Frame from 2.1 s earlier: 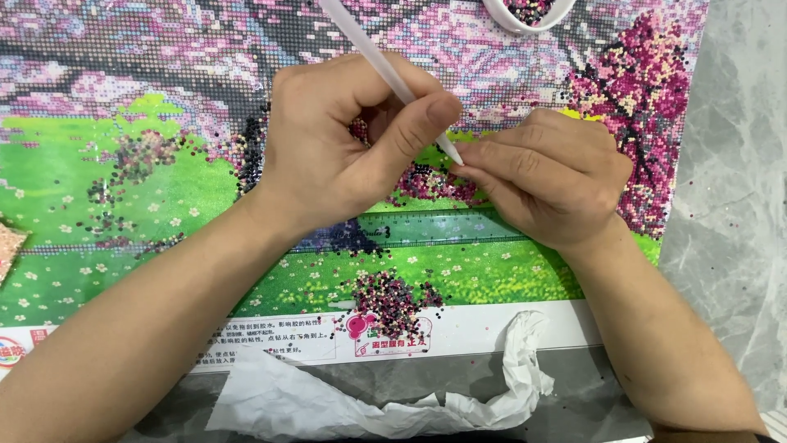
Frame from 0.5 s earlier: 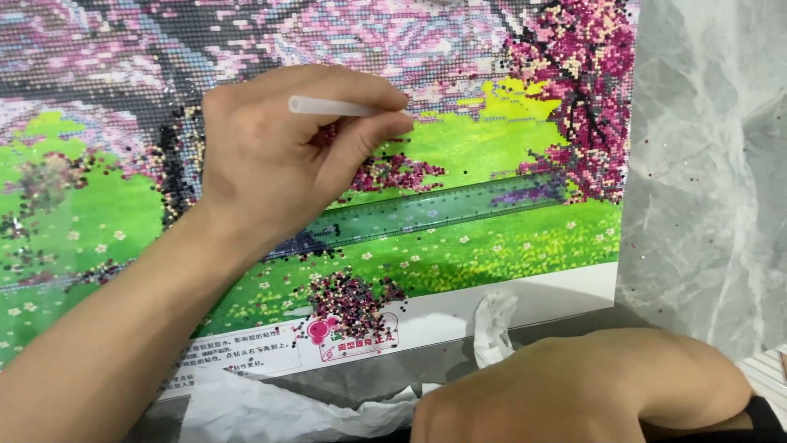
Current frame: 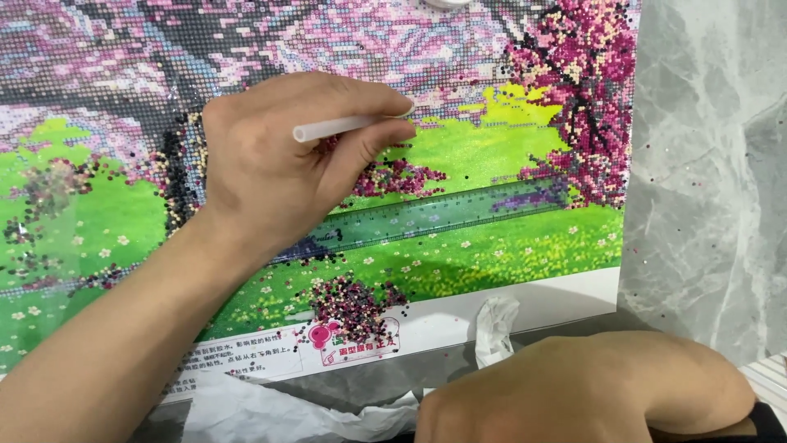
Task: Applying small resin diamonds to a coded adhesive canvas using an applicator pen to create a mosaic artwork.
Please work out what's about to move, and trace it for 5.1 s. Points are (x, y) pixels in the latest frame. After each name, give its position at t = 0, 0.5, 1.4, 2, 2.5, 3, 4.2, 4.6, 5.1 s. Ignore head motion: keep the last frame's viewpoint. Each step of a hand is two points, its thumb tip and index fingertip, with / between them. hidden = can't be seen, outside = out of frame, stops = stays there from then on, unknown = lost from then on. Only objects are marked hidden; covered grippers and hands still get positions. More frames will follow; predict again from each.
translucent white applicator pen: (349, 124) (310, 86) (352, 114) (353, 114) (339, 103) (317, 87) (337, 99) (324, 90) (333, 96)
left hand: (416, 125)/(405, 107) (384, 92)/(378, 95) (400, 121)/(390, 104) (396, 119)/(384, 106) (390, 110)/(379, 103) (373, 98)/(370, 106) (388, 108)/(378, 101) (376, 94)/(368, 102) (384, 102)/(374, 99)

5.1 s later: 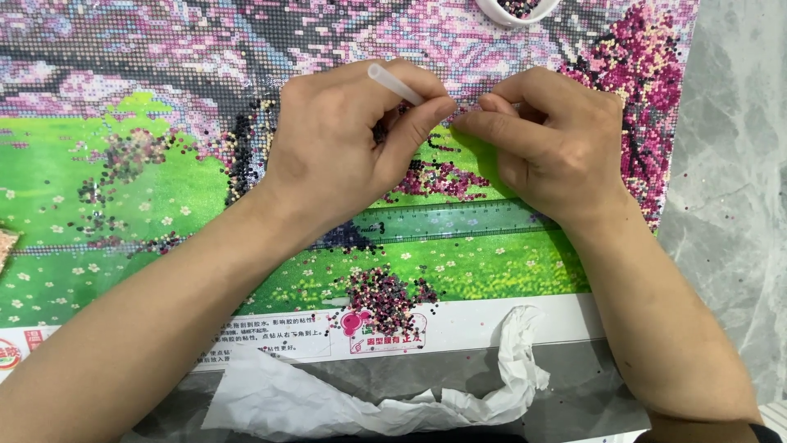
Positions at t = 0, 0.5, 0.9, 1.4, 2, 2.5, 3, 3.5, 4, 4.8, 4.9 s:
translucent white applicator pen: (403, 91) (368, 53) (438, 200) (440, 238) (447, 279) (448, 290) (449, 293) (450, 286) (451, 291) (444, 237) (415, 162)
left hand: (450, 101)/(441, 97) (423, 66)/(416, 88) (468, 239)/(443, 237) (448, 266)/(400, 261) (457, 327)/(439, 316) (458, 324)/(408, 297) (457, 322)/(406, 295) (458, 325)/(423, 307) (454, 323)/(404, 294) (465, 292)/(458, 286) (471, 221)/(468, 223)
right hand: (485, 99)/(456, 118) (459, 110)/(444, 117) (472, 102)/(443, 118) (491, 99)/(448, 108) (505, 92)/(453, 94) (486, 95)/(452, 90) (485, 95)/(452, 90) (484, 94)/(451, 90) (483, 93)/(452, 91) (474, 100)/(463, 88) (464, 128)/(471, 96)

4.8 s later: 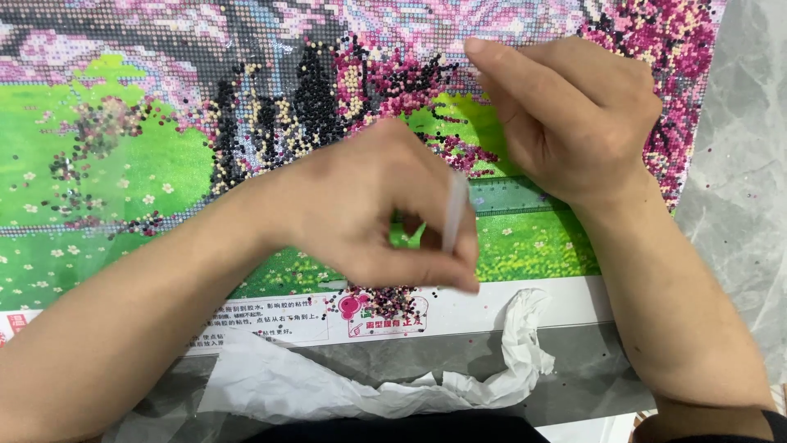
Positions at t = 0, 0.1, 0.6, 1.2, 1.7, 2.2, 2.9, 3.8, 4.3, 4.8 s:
translucent white applicator pen: (453, 221) (421, 137) (383, 70) (417, 62) (435, 66) (439, 72) (442, 75) (475, 284) (468, 304) (472, 285)
left hand: (476, 284)/(467, 276) (485, 205)/(480, 207) (473, 98)/(475, 103) (470, 88)/(474, 86) (471, 74)/(456, 60) (471, 81)/(459, 55) (467, 84)/(474, 62) (473, 321)/(489, 313) (455, 330)/(469, 318) (458, 315)/(463, 306)
right hand: (487, 67)/(475, 53) (475, 99)/(484, 62) (465, 151)/(569, 74) (469, 153)/(521, 112) (455, 165)/(506, 154) (455, 183)/(496, 154) (446, 181)/(491, 157) (486, 88)/(508, 80) (524, 108)/(502, 96) (511, 58)/(524, 55)

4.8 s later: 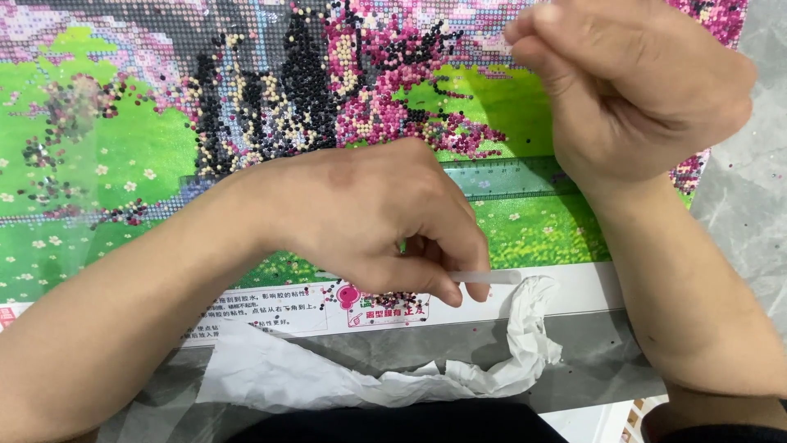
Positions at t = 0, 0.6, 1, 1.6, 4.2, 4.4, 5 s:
translucent white applicator pen: (477, 277) (475, 267) (478, 243) (490, 257) (476, 296) (474, 297) (490, 228)
left hand: (462, 310)/(468, 299) (468, 307)/(479, 301) (482, 292)/(492, 284) (488, 289)/(500, 286) (476, 321)/(466, 315) (472, 320)/(464, 315) (492, 301)/(511, 273)
right hand: (523, 20)/(539, 16) outside/(560, 0) (567, 3)/(567, 7) outside/(596, 16) unknown

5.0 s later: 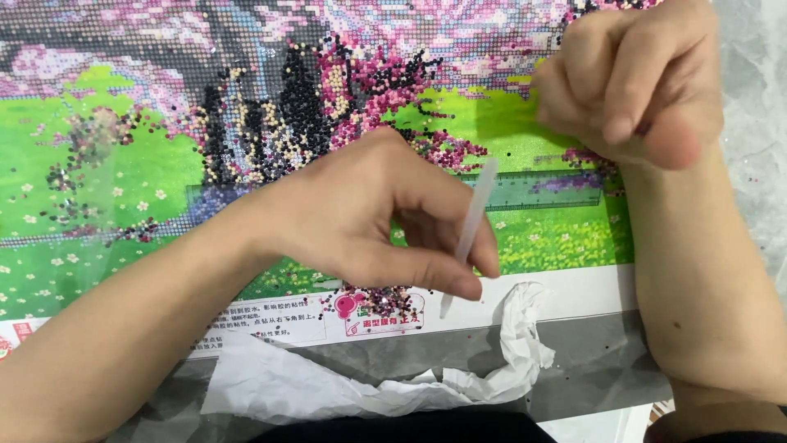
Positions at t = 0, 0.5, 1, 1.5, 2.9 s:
translucent white applicator pen: (469, 234) (366, 41) (403, 56) (437, 110) (393, 51)
left hand: (472, 299)/(490, 275) (436, 86)/(440, 88) (454, 82)/(445, 82) (474, 126)/(463, 124) (439, 54)/(436, 52)
right hand: (684, 151)/(619, 132) outside outside outside/(548, 25) outside/(514, 58)

